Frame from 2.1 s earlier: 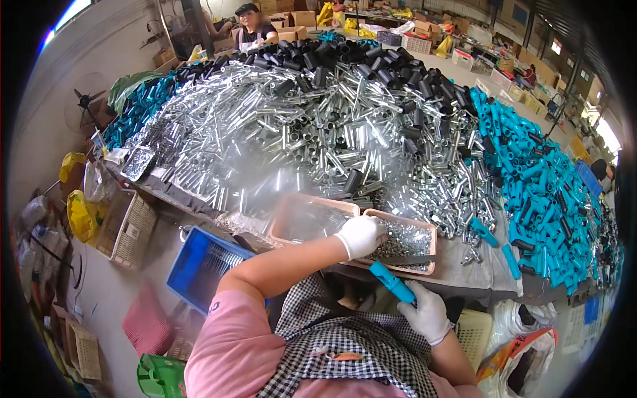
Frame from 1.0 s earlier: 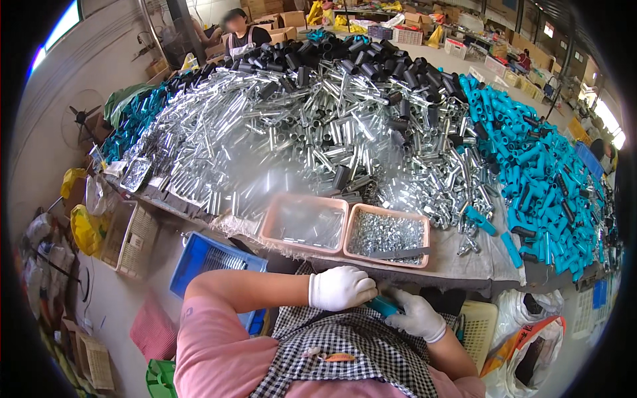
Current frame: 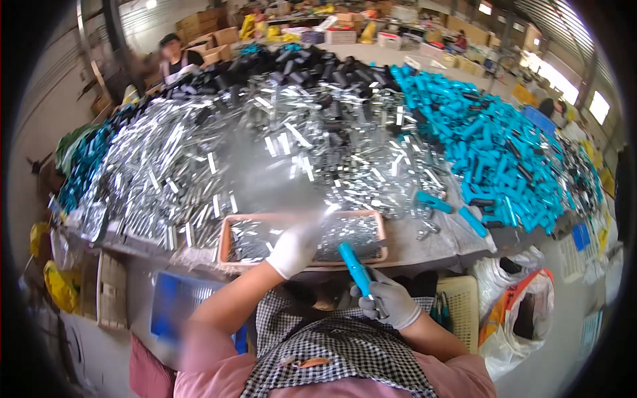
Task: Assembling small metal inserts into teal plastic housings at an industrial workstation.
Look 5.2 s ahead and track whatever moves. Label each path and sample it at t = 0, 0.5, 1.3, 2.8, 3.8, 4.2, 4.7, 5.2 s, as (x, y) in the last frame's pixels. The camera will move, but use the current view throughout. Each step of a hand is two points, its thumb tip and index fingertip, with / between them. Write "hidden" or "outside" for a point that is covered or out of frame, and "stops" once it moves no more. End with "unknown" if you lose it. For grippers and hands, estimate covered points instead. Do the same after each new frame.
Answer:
teal cylindrical housing with metal barrel: (355, 270) (353, 274) (359, 307) (357, 276) (323, 310) (327, 299) (318, 296) (316, 295)
black plastic grip sleeve: (288, 189) (288, 189) (288, 189) (310, 245) (327, 290) (335, 281) (323, 278) (322, 279)
left hand: (319, 239)/(317, 235) (336, 263)/(335, 257) (339, 313)/(343, 298) (297, 257)/(307, 234) (329, 268)/(337, 272) (341, 300)/(340, 301) (331, 295)/(328, 295) (330, 296)/(328, 295)
right hand: (370, 286)/(359, 267) (366, 285)/(349, 270) (370, 319)/(356, 302) (383, 285)/(353, 275) (341, 319)/(334, 314) (307, 208)/(306, 201) (342, 186)/(342, 184) (318, 198)/(310, 194)

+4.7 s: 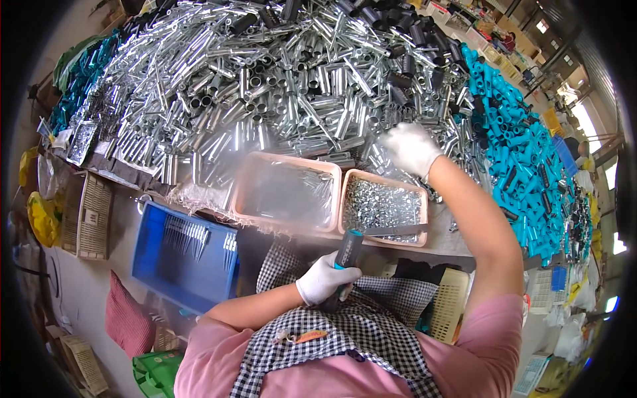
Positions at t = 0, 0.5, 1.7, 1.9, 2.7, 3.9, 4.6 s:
teal cylindrical housing with metal barrel: (342, 271) (340, 269) (330, 266) (332, 268) (317, 264) (353, 280) (364, 276)
black plastic grip sleeve: (349, 250) (347, 250) (335, 245) (337, 247) (322, 242) (365, 280) (380, 270)
left hand: (358, 273)/(354, 271) (356, 273)/(352, 271) (348, 268)/(344, 268) (349, 268)/(345, 267) (336, 264)/(333, 267) (360, 286)/(364, 271) (380, 283)/(372, 270)
right hand: (391, 149)/(390, 147) (359, 154)/(349, 146) (352, 97)/(352, 92) (333, 111)/(333, 111) (333, 137)/(342, 131) (398, 290)/(398, 281) (492, 214)/(502, 191)

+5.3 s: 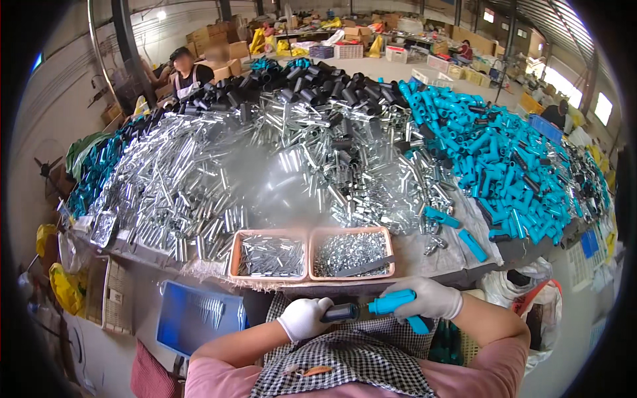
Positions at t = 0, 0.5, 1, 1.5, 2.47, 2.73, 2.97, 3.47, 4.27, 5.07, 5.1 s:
teal cylindrical housing with metal barrel: (324, 315) (319, 336) (302, 295) (321, 327) (321, 325) (323, 330) (312, 336) (305, 254) (296, 330) hidden hidden
black plastic grip sleeve: (340, 312) (333, 334) (320, 293) (340, 326) (340, 322) (338, 328) (331, 333) (321, 281) (286, 344) hidden hidden
teal pistol-shaped handle: (400, 303) (375, 322) (360, 290) (374, 331) (382, 305) (376, 324) (374, 313) (339, 316) (272, 355) hidden hidden
metal nozzle fitting: (431, 249) (431, 249) (431, 249) (431, 249) (431, 249) (431, 249) (431, 249) (431, 249) (443, 229) (356, 321) (356, 322)
left hand: (338, 321)/(328, 308) (318, 351)/(322, 347) (308, 299)/(303, 291) (331, 331)/(331, 323) (331, 325)/(327, 315) (335, 331)/(337, 319) (323, 351)/(328, 340) (287, 237)/(296, 224) (333, 311)/(341, 315) (350, 332)/(350, 323) (350, 334)/(351, 325)
right hand: (395, 317)/(383, 300) (370, 334)/(351, 333) (372, 295)/(360, 287) (383, 324)/(356, 296) (382, 269)/(368, 259) (351, 330)/(333, 304) (370, 337)/(349, 319) (332, 334)/(338, 285) (440, 235)/(442, 223) (344, 328)/(351, 314) (343, 329)/(351, 315)

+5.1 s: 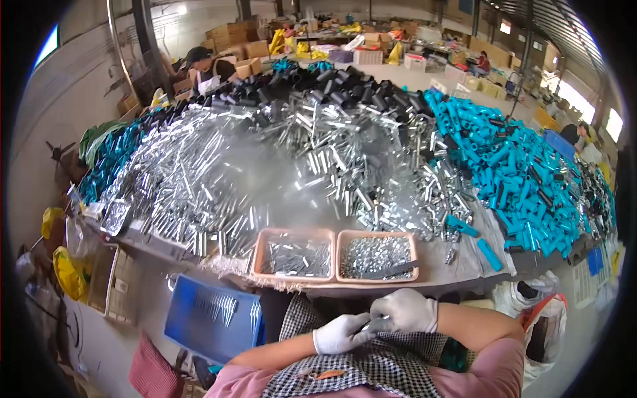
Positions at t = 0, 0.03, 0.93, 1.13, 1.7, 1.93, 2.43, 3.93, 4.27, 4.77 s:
teal pistol-shaped handle: hidden hidden hidden hidden hidden hidden hidden hidden (269, 319) (268, 304)
left hand: (374, 334)/(373, 326) (374, 336)/(374, 328) (366, 334)/(369, 332) (368, 331)/(368, 329) (367, 332)/(367, 329) (367, 333)/(367, 328) (369, 333)/(366, 328) (358, 342)/(359, 334) (357, 340)/(353, 335) (353, 342)/(352, 329)
right hand: (370, 330)/(375, 316) (368, 331)/(375, 317) (367, 329)/(378, 319) (371, 328)/(381, 316) (374, 328)/(372, 308) (373, 324)/(376, 316) (373, 327)/(376, 309) (375, 343)/(379, 331) (375, 329)/(381, 332) (370, 327)/(373, 343)

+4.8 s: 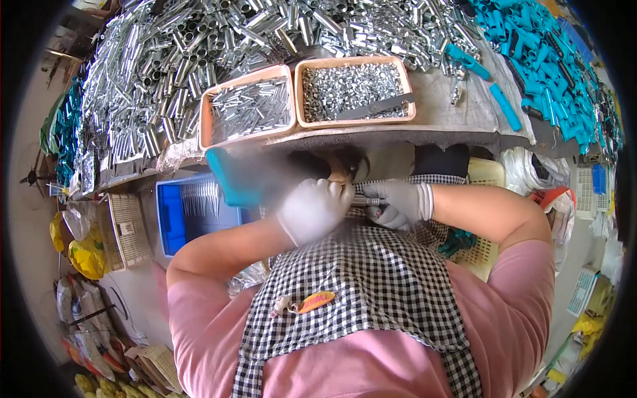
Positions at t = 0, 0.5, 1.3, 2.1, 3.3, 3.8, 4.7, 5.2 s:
teal cylindrical housing with metal barrel: (304, 207) (304, 195) hidden (325, 166) hidden hidden (423, 223) hidden
black plastic grip sleeve: hidden (277, 195) hidden (358, 167) hidden hidden (441, 239) hidden
teal pistol-shaped handle: (229, 181) (237, 189) (231, 204) (407, 171) hidden hidden (461, 258) (441, 243)
metal nozzle fitting: (378, 201) (374, 196) (358, 186) (263, 162) hidden hidden hidden hidden
left hand: (342, 209)/(339, 192) (341, 204)/(334, 192) (337, 206)/(335, 194) (295, 155)/(314, 150) (361, 162)/(377, 168) (357, 185)/(353, 185) (395, 186)/(401, 184) (372, 201)/(376, 195)
right hand: (361, 187)/(368, 209) (358, 190)/(370, 207) (356, 201)/(359, 186) (405, 188)/(379, 155) (360, 160)/(361, 162) (342, 172)/(344, 171) (434, 255)/(425, 221) (441, 241)/(442, 239)

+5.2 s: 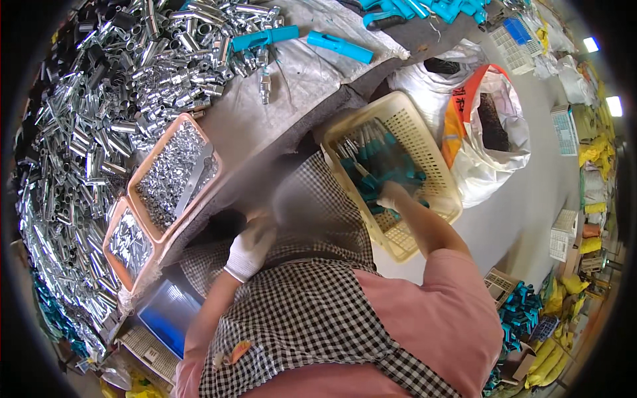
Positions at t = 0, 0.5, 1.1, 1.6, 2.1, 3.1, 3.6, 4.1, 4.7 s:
short steel tube: hidden hidden hidden hidden (85, 185) (86, 171) (166, 195) (244, 194) (254, 180)
thin steel rod: hidden hidden hidden hidden hidden (126, 128) (182, 168) (227, 185) (217, 177)
left hand: (272, 236)/(273, 227) (280, 232)/(276, 227) (280, 235)/(273, 225) (190, 243)/(188, 229) (99, 184)/(94, 182) (94, 161)/(86, 165) (175, 215)/(164, 193) (167, 129)/(129, 99) (138, 198)/(137, 179)
right hand: (384, 200)/(386, 196) (384, 194)/(382, 174) (363, 178)/(354, 161) (371, 162)/(369, 153) (164, 172)/(153, 148) (132, 123)/(123, 107) (180, 160)/(170, 152) (235, 175)/(231, 182) (251, 197)/(239, 180)

